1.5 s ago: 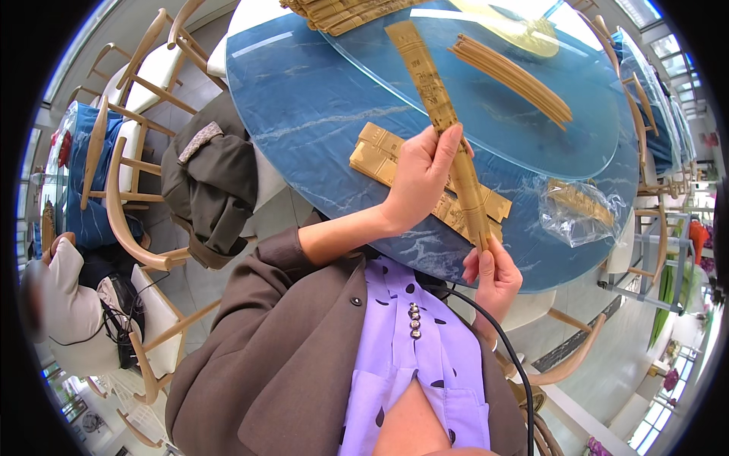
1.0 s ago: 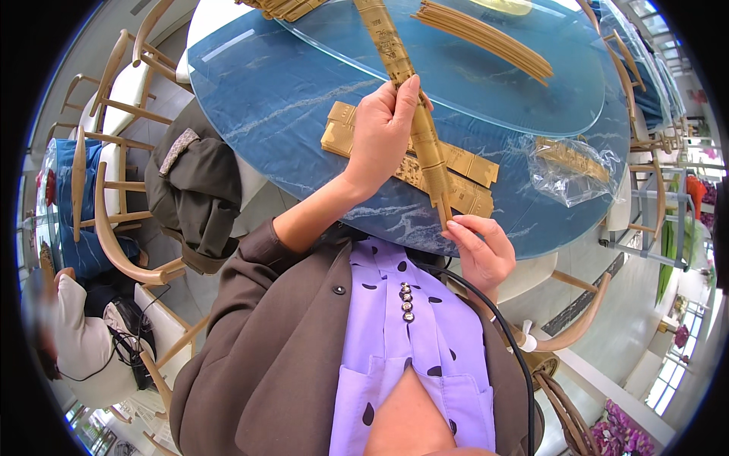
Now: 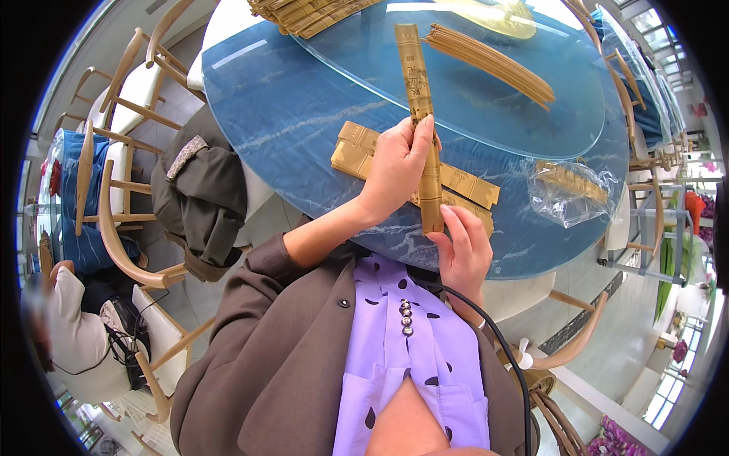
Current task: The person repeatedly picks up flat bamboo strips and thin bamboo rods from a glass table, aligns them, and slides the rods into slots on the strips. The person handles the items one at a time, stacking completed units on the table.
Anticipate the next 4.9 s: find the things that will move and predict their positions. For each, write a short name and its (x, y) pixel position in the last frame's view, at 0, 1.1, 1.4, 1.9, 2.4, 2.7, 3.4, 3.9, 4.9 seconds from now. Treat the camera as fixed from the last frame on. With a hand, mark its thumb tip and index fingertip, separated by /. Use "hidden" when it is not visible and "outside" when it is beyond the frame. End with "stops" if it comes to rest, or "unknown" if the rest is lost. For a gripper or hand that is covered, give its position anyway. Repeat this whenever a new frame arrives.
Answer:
gold printed chopstick sleeve: (423, 116) (429, 131) (444, 116) (393, 30) (346, 4) (351, 2) (338, 16) stops
pair of bamboo chopsticks: hidden hidden hidden hidden hidden hidden (490, 70) (490, 89) (481, 92)
left hand: (434, 122)/(437, 149) (434, 129)/(434, 146) (442, 156)/(437, 171) (377, 41)/(373, 43) (331, 2)/outside (327, 9)/(322, 4) (409, 156)/(410, 148) (404, 155)/(405, 148) (408, 158)/(406, 154)
right hand: (428, 233)/(436, 210) (416, 235)/(426, 214) (418, 215)/(426, 193) (422, 179)/(423, 145) (444, 157)/(448, 146) (448, 150)/(450, 141) (490, 63)/(494, 56) (485, 78)/(488, 78) (454, 73)/(465, 70)

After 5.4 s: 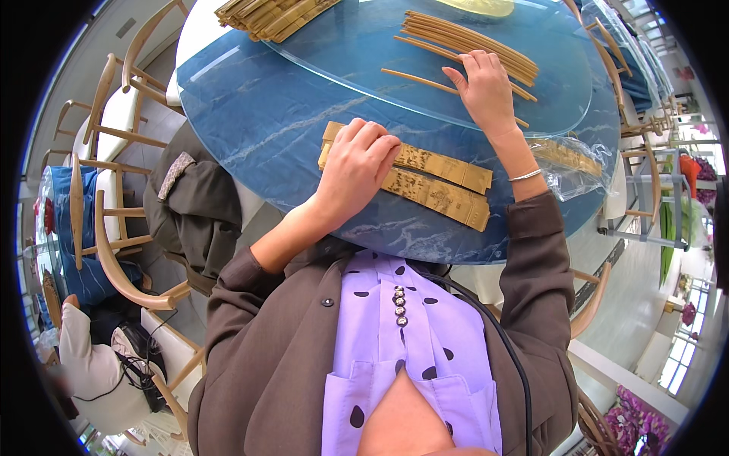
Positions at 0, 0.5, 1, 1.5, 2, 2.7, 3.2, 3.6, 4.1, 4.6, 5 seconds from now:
gold printed chopstick sleeve: (412, 157) (412, 157) (412, 157) (412, 157) (406, 154) (406, 150) (408, 144) (403, 165) (404, 169) (402, 165) (404, 161)
pair of bamboo chopsticks: (460, 80) (456, 84) (451, 121) (588, 164) (579, 180) (580, 204) (539, 173) (511, 201) (500, 207) (493, 207) (488, 207)
left hand: (395, 150)/(395, 144) (394, 147)/(393, 143) (390, 137)/(387, 133) (443, 177)/(444, 161) (464, 189)/(463, 167) (469, 172)/(466, 149) (477, 165)/(471, 155) (468, 182)/(457, 174) (462, 191)/(450, 188) stops
right hand: (443, 68)/(464, 56) (432, 77)/(452, 68) (429, 120)/(441, 107) (628, 173)/(583, 151) (620, 192)/(576, 164) (617, 216)/(581, 197) (516, 167)/(518, 161) (478, 200)/(472, 194) (470, 215)/(459, 207) (467, 210)/(457, 205) (462, 206)/(451, 203)

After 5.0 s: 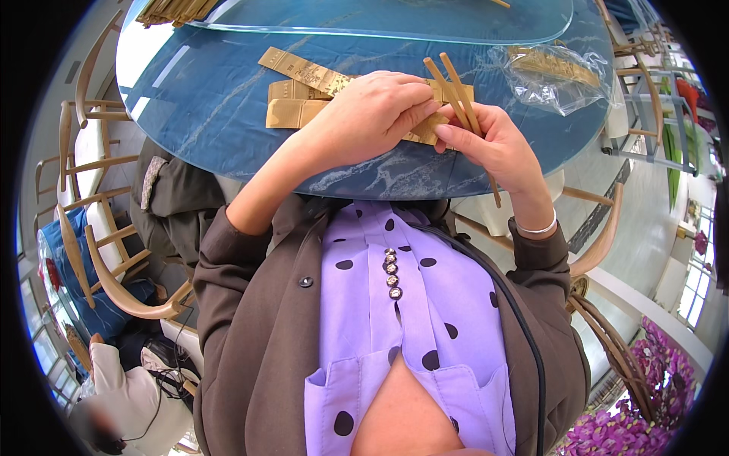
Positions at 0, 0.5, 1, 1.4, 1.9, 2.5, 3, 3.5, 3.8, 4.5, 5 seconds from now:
gold printed chopstick sleeve: (344, 88) (349, 91) (336, 97) (337, 101) (337, 107) (322, 97) (322, 97) (321, 97) (325, 95) (326, 102) (347, 58)
pair of bamboo chopsticks: (472, 125) (471, 130) (477, 125) (478, 124) (479, 124) (499, 120) (515, 128) (512, 132) (502, 131) (508, 135) (479, 124)
left hand: (433, 110)/(421, 105) (431, 123)/(427, 119) (428, 140)/(426, 109) (426, 147)/(430, 114) (431, 149)/(431, 119) (423, 124)/(404, 90) (423, 121)/(401, 88) (414, 122)/(400, 89) (415, 123)/(392, 97) (417, 107)/(412, 106) (391, 78)/(415, 96)
right hand: (438, 129)/(427, 128) (437, 146)/(429, 145) (440, 129)/(445, 135) (438, 131)/(431, 124) (436, 132)/(440, 133) (486, 96)/(479, 118) (472, 118)/(491, 115) (468, 126)/(479, 122) (446, 124)/(469, 125) (433, 128)/(455, 127) (437, 106)/(446, 96)

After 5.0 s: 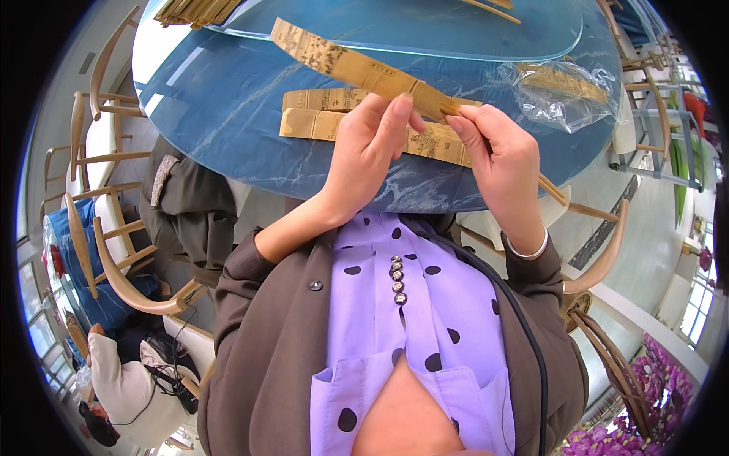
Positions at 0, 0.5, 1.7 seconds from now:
gold printed chopstick sleeve: (362, 72) (261, 58) (257, 55)
pair of bamboo chopsticks: (487, 141) (417, 89) (408, 85)
left hand: (404, 93)/(426, 112) (262, 55)/(302, 50) (270, 48)/(297, 45)
right hand: (447, 122)/(456, 112) (501, 147)/(511, 118) (517, 132)/(518, 108)

